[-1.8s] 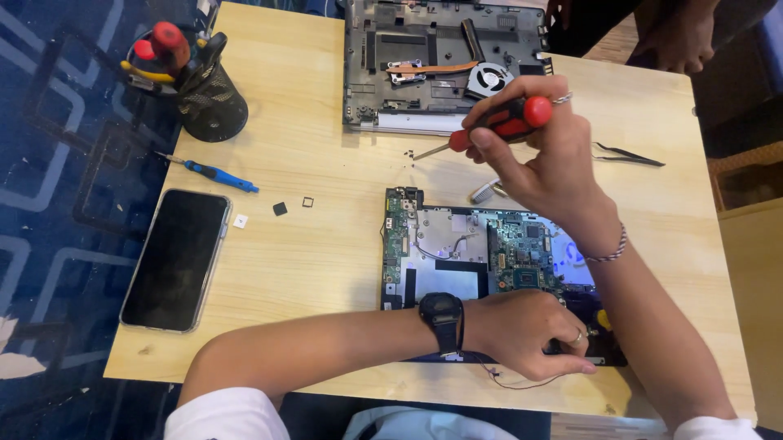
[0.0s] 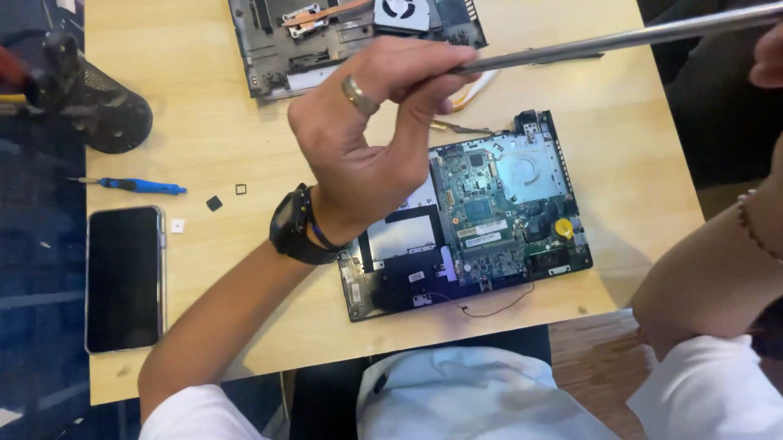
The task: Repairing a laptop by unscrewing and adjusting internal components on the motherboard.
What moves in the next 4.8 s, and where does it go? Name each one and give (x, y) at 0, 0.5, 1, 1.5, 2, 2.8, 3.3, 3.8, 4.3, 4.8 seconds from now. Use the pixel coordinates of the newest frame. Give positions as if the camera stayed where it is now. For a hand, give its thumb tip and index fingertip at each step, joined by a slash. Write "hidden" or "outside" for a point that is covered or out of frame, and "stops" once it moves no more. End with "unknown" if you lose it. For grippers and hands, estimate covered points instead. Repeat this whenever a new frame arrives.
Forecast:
red and black screwdriver: hidden hidden (626, 316) (631, 351) (617, 345) (625, 362) (639, 345) (627, 316) (618, 312) (616, 312)
tiny black screw: (459, 70) (533, 184) (490, 281) (494, 295) (496, 290) (512, 293) (499, 287) (506, 286) (500, 290) (500, 290)
left hand: (450, 78)/(460, 61) (542, 191)/(543, 186) (469, 213)/(493, 164) (456, 213)/(478, 182) (462, 211)/(483, 178) stops

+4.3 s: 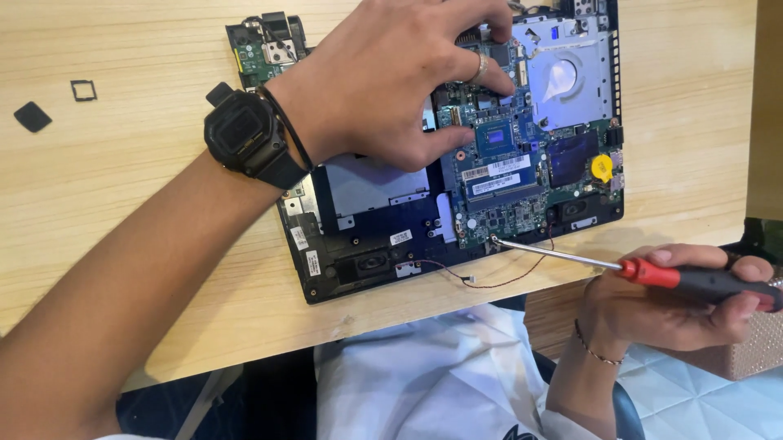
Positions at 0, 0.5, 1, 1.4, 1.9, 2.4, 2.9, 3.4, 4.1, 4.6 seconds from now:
red and black screwdriver: (639, 271) (636, 272) (635, 272) (630, 270) (634, 270) (657, 271) (659, 312) (737, 356) (624, 344) (618, 319)
left hand: (473, 144)/(503, 92) (475, 145)/(508, 92) (497, 238)/(569, 165) (485, 241)/(571, 169) (482, 243)/(566, 164) (485, 239)/(569, 166) (592, 299)/(583, 283) (596, 289)/(586, 293) (566, 297)/(571, 297) (564, 277)/(576, 272)
right hand: (752, 302)/(739, 264) (751, 303)/(738, 267) (748, 304)/(734, 267) (744, 298)/(730, 264) (753, 302)/(735, 266) outside (628, 293)/outside (781, 359)/outside (627, 397)/(675, 318) (763, 341)/(679, 301)

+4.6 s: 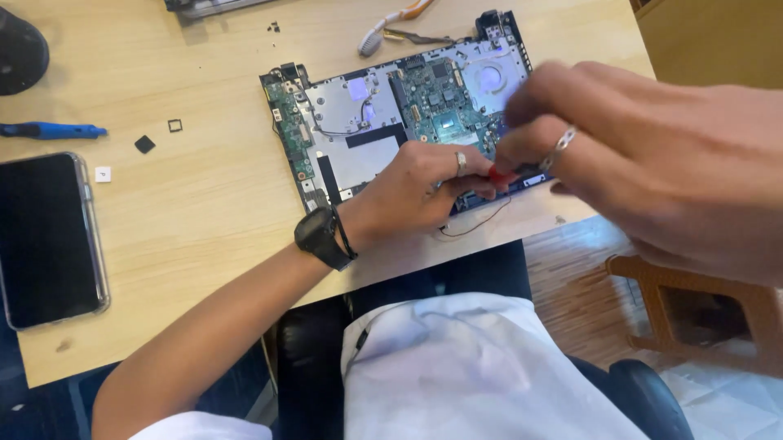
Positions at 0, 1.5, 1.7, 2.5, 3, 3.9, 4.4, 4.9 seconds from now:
red and black screwdriver: (500, 175) (488, 158) (494, 145) (519, 173) (497, 176) outside (369, 6) outside
left hand: (491, 186)/(496, 179) (488, 187)/(499, 182) (494, 188)/(497, 177) (470, 194)/(502, 196) (450, 198)/(488, 206) outside outside (276, 8)/outside
right hand: (591, 173)/(515, 141) (546, 180)/(508, 148) (532, 165)/(524, 141) (534, 214)/(567, 158) (583, 181)/(528, 153) outside (399, 19)/outside (419, 10)/outside

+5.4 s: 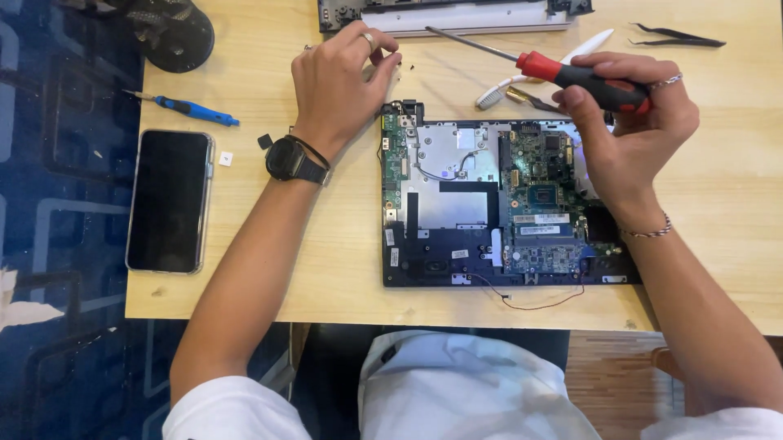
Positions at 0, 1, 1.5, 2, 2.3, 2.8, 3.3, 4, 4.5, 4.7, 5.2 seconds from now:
red and black screwdriver: (538, 66) (508, 88) (527, 78) (536, 78) (544, 73) (542, 81) (551, 80) (548, 73) (551, 72) (550, 71) (579, 58)
tiny black screw: (428, 28) (405, 65) (410, 50) (416, 56) (418, 48) (419, 61) (424, 56) (428, 57) (423, 53) (426, 54) (437, 49)
left hand: (395, 54)/(390, 57) (390, 57)/(398, 55) (407, 51)/(409, 54) (418, 58)/(415, 58) (417, 57)/(417, 54) (422, 67)/(418, 67) (423, 61)/(423, 59) (430, 63)/(428, 55) (428, 59)/(425, 36) (425, 55)/(428, 45) (434, 65)/(430, 23)
right hand: (567, 85)/(605, 72) (538, 108)/(562, 95) (557, 96)/(592, 80) (575, 91)/(604, 76) (589, 84)/(617, 73) (583, 92)/(616, 82) (597, 91)/(625, 81) (601, 77)/(615, 66) (607, 73)/(619, 57) (606, 77)/(618, 61) (633, 72)/(669, 36)

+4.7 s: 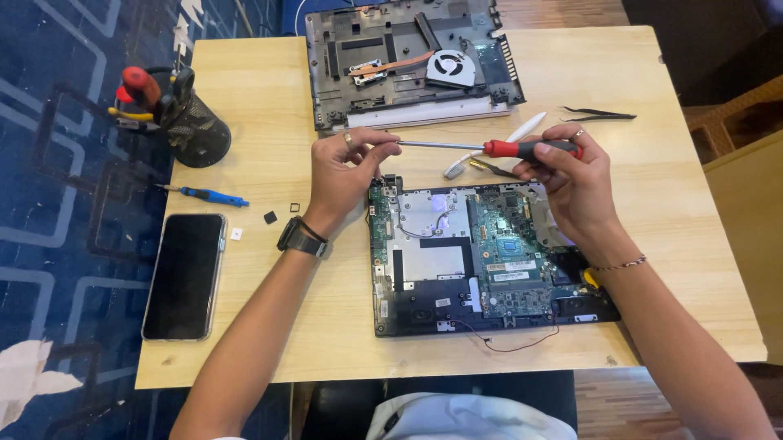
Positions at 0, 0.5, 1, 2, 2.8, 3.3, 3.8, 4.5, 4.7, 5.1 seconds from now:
red and black screwdriver: (499, 148) (517, 139) (650, 320) (577, 318) (547, 281) (510, 298) (509, 313) (527, 305) (520, 307) (522, 296)
left hand: (398, 144)/(399, 137) (404, 151)/(398, 123) (392, 145)/(399, 136) (401, 147)/(405, 152) (514, 303)/(519, 309) (506, 307)/(514, 310) (511, 334)/(514, 322) (515, 317)/(527, 307) (500, 316)/(535, 313) (495, 305)/(515, 301)
right hand: (542, 150)/(550, 138) (556, 146)/(580, 119) (769, 362)/(680, 300) (641, 339)/(669, 306) (517, 294)/(573, 232) (577, 288)/(519, 282) (568, 321)/(535, 305) (554, 364)/(567, 289) (577, 344)/(551, 323) (567, 334)/(531, 266)

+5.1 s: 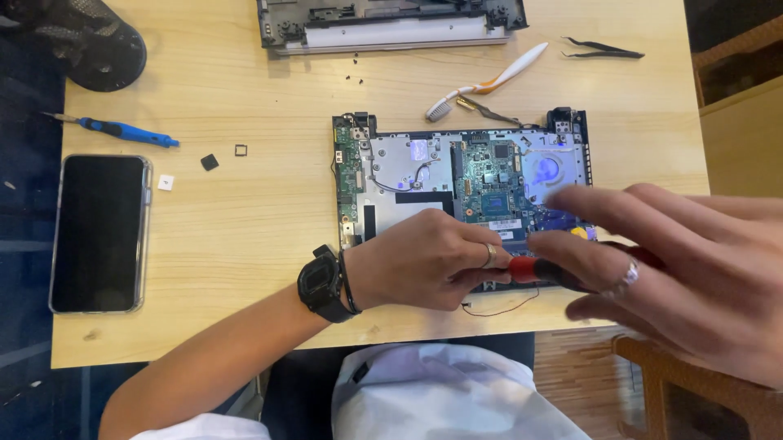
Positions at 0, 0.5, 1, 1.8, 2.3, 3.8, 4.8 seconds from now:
red and black screwdriver: (525, 269) (524, 272) (526, 272) (513, 283) (513, 281) outside (418, 15)
left hand: (483, 270)/(506, 267) (466, 263)/(520, 270) (488, 266)/(521, 272) (484, 282)/(498, 288) (478, 276)/(514, 286) (315, 40)/(323, 38) (349, 70)/(355, 72)
right hand: (570, 312)/(542, 237) (576, 317)/(534, 258) (576, 318)/(543, 256) (618, 290)/(551, 315) (563, 331)/(529, 300) outside outside

